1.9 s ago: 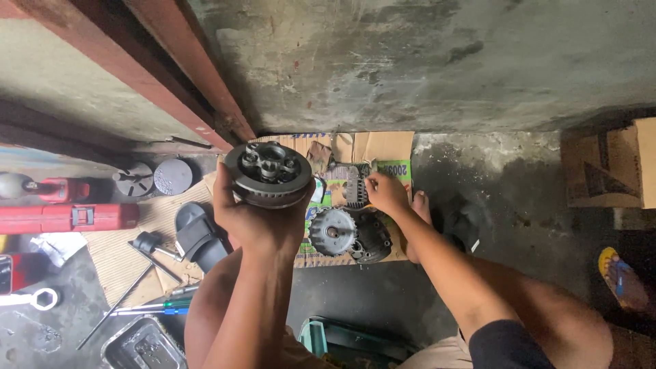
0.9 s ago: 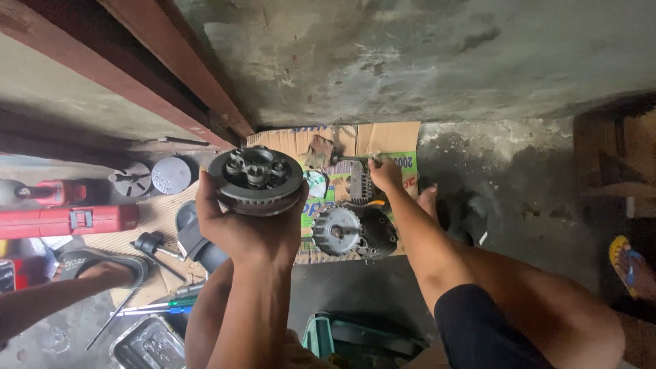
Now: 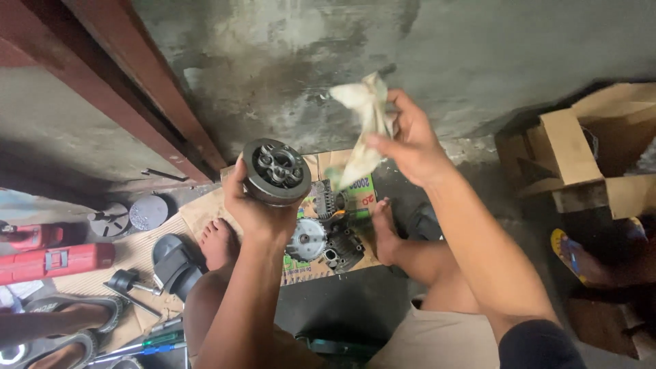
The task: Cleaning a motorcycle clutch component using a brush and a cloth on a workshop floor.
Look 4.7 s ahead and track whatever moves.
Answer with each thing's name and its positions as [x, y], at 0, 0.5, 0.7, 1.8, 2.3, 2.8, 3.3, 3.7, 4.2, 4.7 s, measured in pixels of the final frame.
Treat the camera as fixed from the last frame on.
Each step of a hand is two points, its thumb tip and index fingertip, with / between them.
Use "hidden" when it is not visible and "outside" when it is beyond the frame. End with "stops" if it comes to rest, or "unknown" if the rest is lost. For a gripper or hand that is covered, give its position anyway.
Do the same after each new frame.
round metal clutch assembly: [275, 172] [301, 189] [309, 191] [302, 189] [288, 179] [289, 174] [286, 178] [298, 181] [302, 184] [283, 179]
beige cloth rag: [366, 121] [344, 136] [337, 135] [360, 143] [348, 133] [325, 146] [316, 160] [319, 168] [321, 173] [300, 148]
left hand: [236, 161]/[253, 149] [265, 194]/[292, 159] [273, 195]/[306, 167] [264, 193]/[301, 157] [247, 179]/[270, 148] [260, 170]/[283, 148] [254, 180]/[277, 157] [263, 175]/[284, 157] [265, 173]/[289, 159] [233, 171]/[262, 148]
right hand: [367, 138]/[375, 105] [341, 146]/[342, 114] [337, 158]/[339, 120] [358, 146]/[349, 126] [360, 129]/[360, 134] [323, 155]/[310, 145] [317, 179]/[309, 143] [315, 188]/[309, 134] [315, 190]/[311, 133] [318, 173]/[298, 143]

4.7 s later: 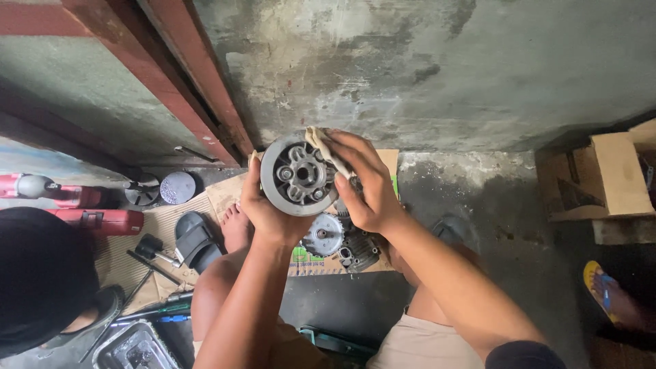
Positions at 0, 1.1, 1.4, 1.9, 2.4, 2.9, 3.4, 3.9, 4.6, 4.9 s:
round metal clutch assembly: [300, 175] [308, 180] [306, 182] [312, 187] [316, 188] [316, 188] [316, 185] [318, 188] [311, 183] [311, 183]
beige cloth rag: [326, 149] [326, 150] [327, 153] [318, 156] [323, 162] [319, 161] [327, 152] [323, 161] [328, 152] [333, 157]
left hand: [253, 162]/[284, 142] [264, 168]/[287, 153] [263, 169]/[286, 152] [272, 171]/[296, 160] [286, 169]/[310, 163] [284, 169]/[308, 161] [282, 166]/[305, 161] [288, 173]/[310, 170] [276, 166]/[299, 157] [277, 166]/[297, 158]
right hand: [338, 175]/[321, 142] [354, 165]/[321, 145] [352, 174]/[320, 150] [344, 180]/[311, 152] [333, 178]/[319, 172] [339, 163]/[319, 168] [344, 162]/[328, 160] [339, 165]/[325, 172] [339, 165]/[327, 160] [338, 173]/[329, 158]

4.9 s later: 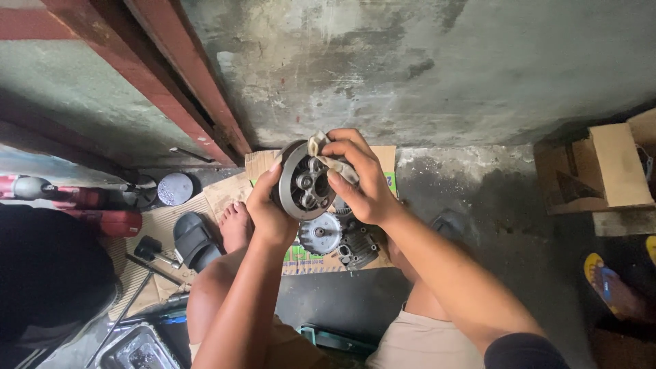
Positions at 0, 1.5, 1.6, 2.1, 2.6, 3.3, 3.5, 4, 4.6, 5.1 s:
round metal clutch assembly: [305, 181] [318, 191] [318, 193] [318, 197] [316, 202] [321, 210] [325, 217] [321, 207] [320, 183] [278, 173]
beige cloth rag: [326, 155] [326, 157] [331, 159] [335, 172] [333, 177] [329, 190] [327, 198] [326, 191] [332, 160] [311, 172]
left hand: [271, 166]/[291, 157] [296, 174]/[306, 175] [301, 174]/[315, 175] [296, 180]/[304, 189] [292, 170]/[316, 177] [300, 166]/[325, 171] [307, 164]/[333, 175] [296, 159]/[328, 175] [297, 162]/[306, 174] [231, 163]/[248, 150]
right hand: [330, 171]/[322, 156] [353, 156]/[331, 151] [346, 156]/[341, 142] [333, 163]/[332, 159] [332, 167]/[332, 167] [327, 181]/[328, 180] [324, 193]/[326, 187] [324, 180]/[326, 180] [335, 149]/[335, 153] [315, 167]/[311, 160]

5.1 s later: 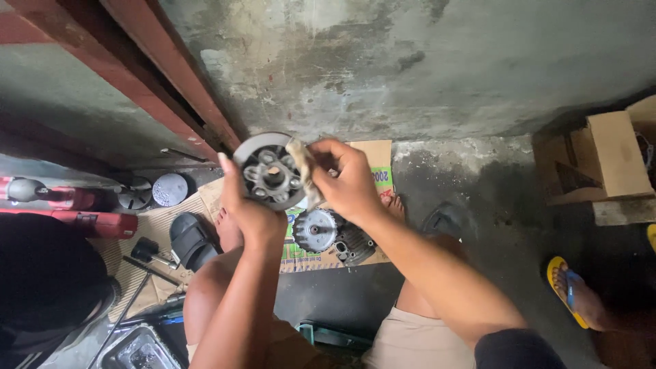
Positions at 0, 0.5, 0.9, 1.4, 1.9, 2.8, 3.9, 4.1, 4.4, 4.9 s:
round metal clutch assembly: [271, 171] [281, 173] [309, 192] [274, 173] [256, 170] [287, 177] [245, 165] [250, 164] [261, 167] [271, 167]
beige cloth rag: [304, 169] [311, 165] [316, 169] [302, 162] [289, 168] [302, 156] [271, 188] [280, 183] [295, 168] [308, 166]
left hand: [222, 162]/[240, 148] [238, 158]/[262, 161] [291, 165]/[296, 183] [225, 156]/[249, 155] [210, 165]/[230, 149] [243, 158]/[260, 157] [199, 158]/[227, 153] [205, 160]/[231, 152] [213, 161]/[228, 144] [225, 159]/[236, 140]
right hand: [308, 163]/[304, 157] [316, 156]/[315, 157] [317, 155]/[317, 154] [310, 160]/[302, 154] [301, 165]/[300, 167] [309, 147]/[308, 152] [278, 185]/[291, 153] [288, 179]/[297, 153] [296, 162]/[301, 144] [309, 152]/[308, 152]

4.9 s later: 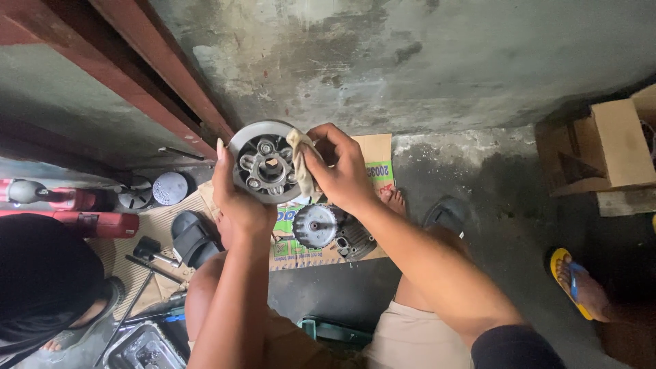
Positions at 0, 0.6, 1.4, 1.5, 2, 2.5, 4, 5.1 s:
round metal clutch assembly: [268, 162] [258, 163] [275, 167] [281, 169] [263, 165] [266, 165] [280, 146] [299, 171]
beige cloth rag: [303, 161] [294, 169] [308, 162] [310, 160] [304, 168] [307, 163] [322, 153] [330, 163]
left hand: [221, 155]/[232, 136] [211, 155]/[230, 141] [226, 157]/[237, 137] [233, 161]/[246, 147] [218, 157]/[223, 144] [218, 159]/[221, 141] [221, 140]/[251, 115] [266, 142]/[288, 132]
right hand: [305, 147]/[304, 146] [294, 164]/[292, 147] [305, 146]/[316, 163] [305, 143]/[320, 164] [304, 162]/[291, 152] [300, 151]/[303, 161] [324, 130]/[317, 160] [323, 141]/[327, 166]

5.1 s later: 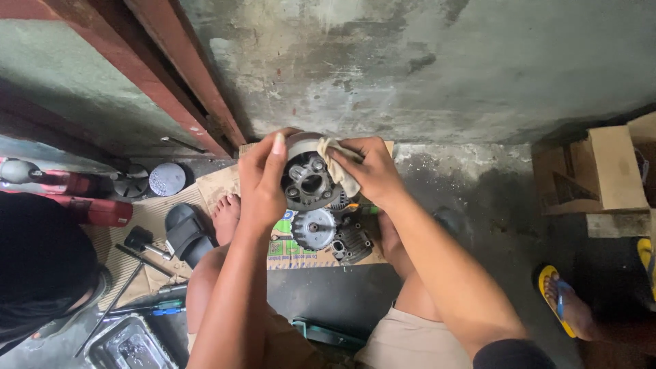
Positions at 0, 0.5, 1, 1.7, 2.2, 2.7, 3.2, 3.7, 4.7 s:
round metal clutch assembly: [310, 172] [301, 173] [317, 186] [296, 142] [338, 193] [315, 147] [296, 160] [295, 160] [289, 159]
beige cloth rag: [339, 166] [341, 174] [340, 171] [341, 155] [343, 167] [355, 134] [331, 158] [332, 155] [341, 157]
left hand: [280, 141]/[301, 132] [270, 137]/[291, 143] [296, 148]/[310, 165] [254, 152]/[270, 131] [310, 164]/[327, 153] [276, 144]/[288, 128] [256, 145]/[279, 140] [250, 145]/[277, 146] [240, 147]/[267, 148]
right hand: [334, 144]/[335, 169] [333, 160]/[318, 138] [328, 153]/[335, 165] [341, 130]/[332, 131] [322, 163]/[324, 145] [346, 109]/[346, 89] [323, 141]/[320, 131] [321, 143]/[318, 132] [327, 148]/[319, 130]

